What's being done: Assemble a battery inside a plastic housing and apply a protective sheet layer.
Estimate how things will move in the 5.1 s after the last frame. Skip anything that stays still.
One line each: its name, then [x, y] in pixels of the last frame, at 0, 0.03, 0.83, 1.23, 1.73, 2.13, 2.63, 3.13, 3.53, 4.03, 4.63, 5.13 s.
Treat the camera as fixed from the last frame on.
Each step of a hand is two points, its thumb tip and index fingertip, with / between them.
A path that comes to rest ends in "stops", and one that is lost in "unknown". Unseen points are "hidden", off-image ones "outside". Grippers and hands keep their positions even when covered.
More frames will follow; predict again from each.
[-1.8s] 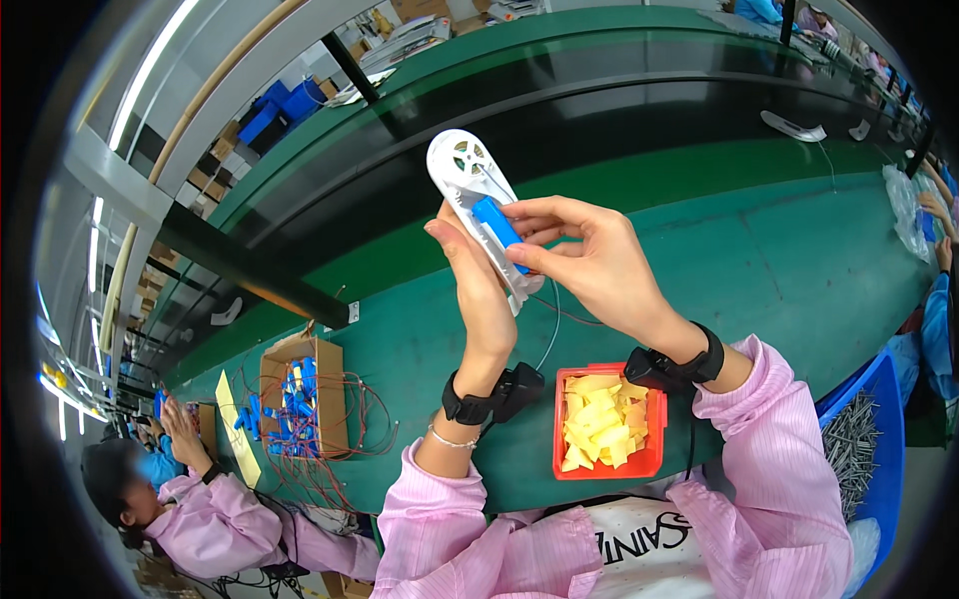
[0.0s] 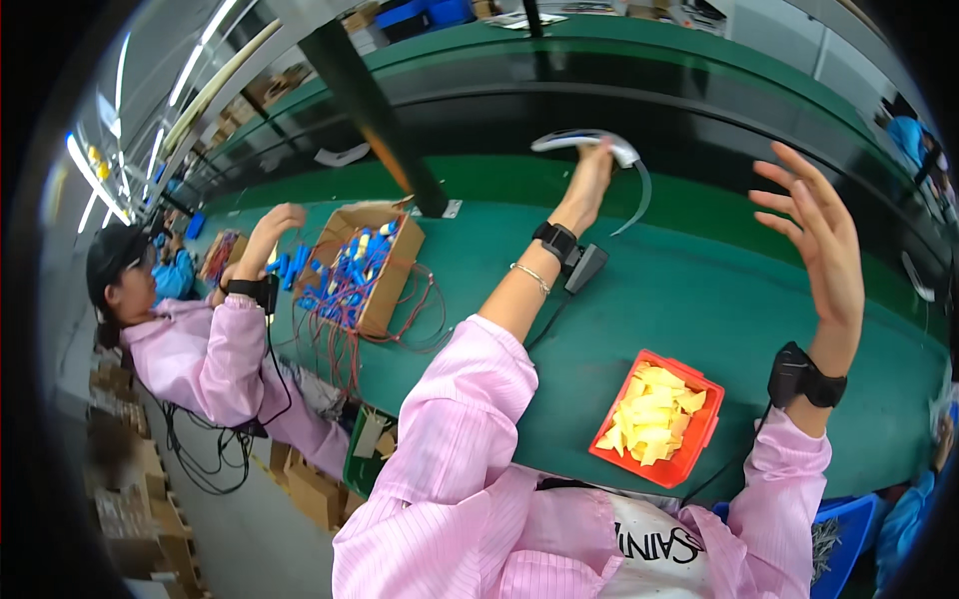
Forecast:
white plastic housing: [587, 141] [592, 141] [846, 232] stops
blue cylindrical battery: [577, 141] [579, 142] [874, 239] stops
blue cylindrical battery: hidden hidden hidden [342, 202] [655, 239] [698, 200] [692, 202] [697, 198] [706, 200] [736, 195] [776, 170] [783, 167]
white plastic housing: [342, 156] [342, 156] [342, 156] [342, 156] [342, 156] [342, 156] [342, 156] [342, 156] [342, 156] [342, 156] [342, 156] [492, 146]
yellow adhesive backing paper: hidden hidden hidden hidden [654, 237] [687, 206] [686, 202] [684, 198] [680, 197] [711, 199] hidden hidden
left hand: [596, 143]/[597, 141] [616, 147]/[612, 143] [383, 239]/[372, 232] [357, 207]/[342, 206] [647, 245]/[654, 221] [686, 199]/[678, 174] [674, 194]/[668, 191] [677, 194]/[671, 188] [660, 187]/[664, 195] [702, 201]/[697, 181] [644, 364]/[666, 352] [518, 157]/[510, 134]
right hand: [800, 178]/[775, 146] [805, 182]/[780, 151] [789, 198]/[754, 188] [786, 201]/[751, 191] [703, 227]/[669, 204] [703, 221]/[691, 197] [690, 220]/[691, 199] [695, 218]/[701, 190] [712, 214]/[697, 192] [745, 211]/[727, 181] [785, 176]/[767, 153] [790, 178]/[772, 149]

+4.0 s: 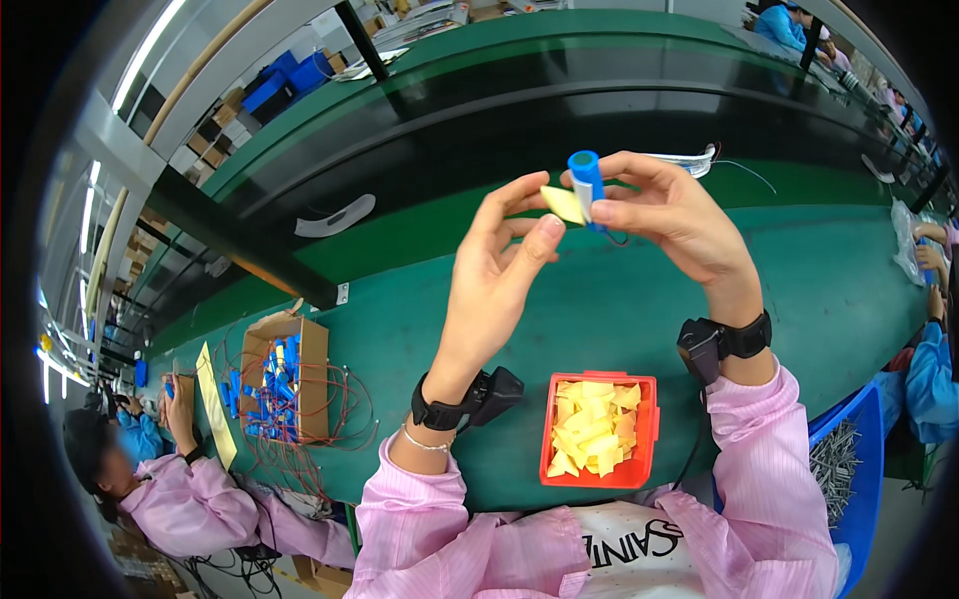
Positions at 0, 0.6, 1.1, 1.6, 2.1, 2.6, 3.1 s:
blue cylindrical battery: [589, 189] [633, 137] [638, 132] [610, 140] [557, 175] [556, 161] [569, 176]
white plastic housing: [336, 220] [336, 220] [373, 206] [457, 169] [533, 161] [543, 153] [556, 157]
left hand: [548, 215]/[546, 188] [557, 389]/[579, 367] [399, 208]/[385, 187] [428, 121]/[448, 127] [495, 116]/[538, 107] [491, 127]/[552, 104] [501, 128]/[557, 109]
right hand: [601, 205]/[578, 175] [642, 142]/[620, 121] [647, 143]/[623, 116] [620, 151]/[596, 129] [563, 191]/[549, 155] [569, 188]/[571, 139] [583, 199]/[586, 174]

